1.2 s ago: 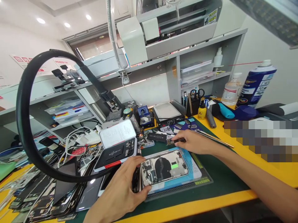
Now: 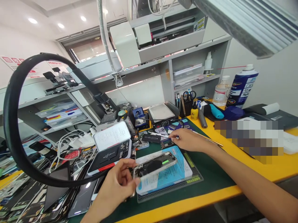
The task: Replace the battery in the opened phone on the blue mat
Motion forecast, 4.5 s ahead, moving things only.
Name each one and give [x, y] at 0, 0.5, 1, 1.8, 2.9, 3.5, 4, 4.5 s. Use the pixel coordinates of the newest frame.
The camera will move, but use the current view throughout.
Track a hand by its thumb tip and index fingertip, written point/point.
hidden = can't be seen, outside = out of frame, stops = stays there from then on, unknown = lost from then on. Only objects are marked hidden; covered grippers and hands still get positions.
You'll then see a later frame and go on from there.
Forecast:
white iPhone housing: [155, 166] [149, 151] [153, 144] [156, 141] [158, 139] [164, 142] [132, 160] [134, 141]
left hand: [138, 177]/[137, 165] [128, 156]/[144, 167] [137, 152]/[150, 165] [137, 152]/[153, 159] [152, 158]/[150, 154] [158, 161]/[144, 141] [140, 175]/[140, 154] [113, 170]/[115, 154]
right hand: [169, 140]/[169, 141] [165, 130]/[167, 144] [162, 149]/[163, 154] [164, 147]/[166, 153] [163, 149]/[166, 154] [164, 157]/[163, 156] [157, 185]/[142, 149] [150, 160]/[140, 137]

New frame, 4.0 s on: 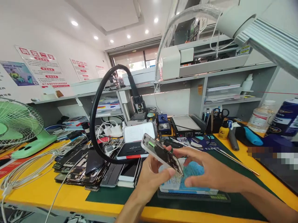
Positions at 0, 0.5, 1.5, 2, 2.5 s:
white iPhone housing: [162, 155] [168, 139] [198, 121] [187, 128] [133, 145]
black phone screen assembly: [148, 171] [148, 171] [148, 171] [148, 171] [142, 175]
left hand: [175, 166]/[173, 151] [149, 156]/[151, 145] [187, 146]/[182, 142] [189, 150]/[185, 149] [141, 187]/[147, 184]
right hand: [187, 181]/[173, 148] [185, 156]/[175, 137] [211, 136]/[204, 128] [200, 148]/[195, 131] [142, 151]/[136, 141]

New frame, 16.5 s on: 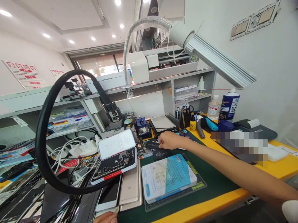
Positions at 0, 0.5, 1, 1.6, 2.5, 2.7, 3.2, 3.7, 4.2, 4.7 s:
black phone screen assembly: [113, 165] [113, 165] [119, 160] [118, 161] [118, 161] [118, 161] [118, 160] [110, 149] [102, 144] [109, 149]
black phone battery: [153, 146] [149, 146] [154, 141] [157, 141] [159, 140] [159, 140] [158, 141] [146, 148] [114, 161] [115, 162]
right hand: [158, 147]/[157, 145] [152, 147]/[152, 143] [153, 140]/[154, 143] [155, 141]/[153, 142] [157, 140]/[157, 142] [156, 140]/[156, 142] [156, 139]/[155, 143] [145, 145]/[143, 146] [109, 153]/[110, 153] [117, 148]/[119, 147]

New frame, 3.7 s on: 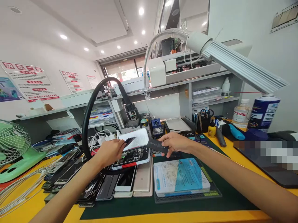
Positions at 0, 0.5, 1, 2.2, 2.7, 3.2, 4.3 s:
black phone screen assembly: [127, 142] [121, 138] [126, 143] [133, 155] [124, 159] [127, 139] [130, 139]
black phone battery: [158, 146] [130, 153] [131, 154] hidden hidden [131, 154] [131, 154]
black phone battery: [173, 155] [173, 155] [173, 155] [173, 155] [162, 156] [171, 145] [173, 150]
left hand: [127, 148]/[126, 144] [121, 145]/[120, 141] [124, 152]/[122, 148] [131, 157]/[132, 157] [126, 147]/[124, 145] [124, 148]/[123, 145] [125, 145]/[128, 145]
right hand: [158, 143]/[156, 144] [126, 146]/[127, 147] [133, 143]/[134, 142] [173, 153]/[172, 151] [174, 145]/[173, 146] [173, 145]/[177, 148] [173, 148]/[174, 151]

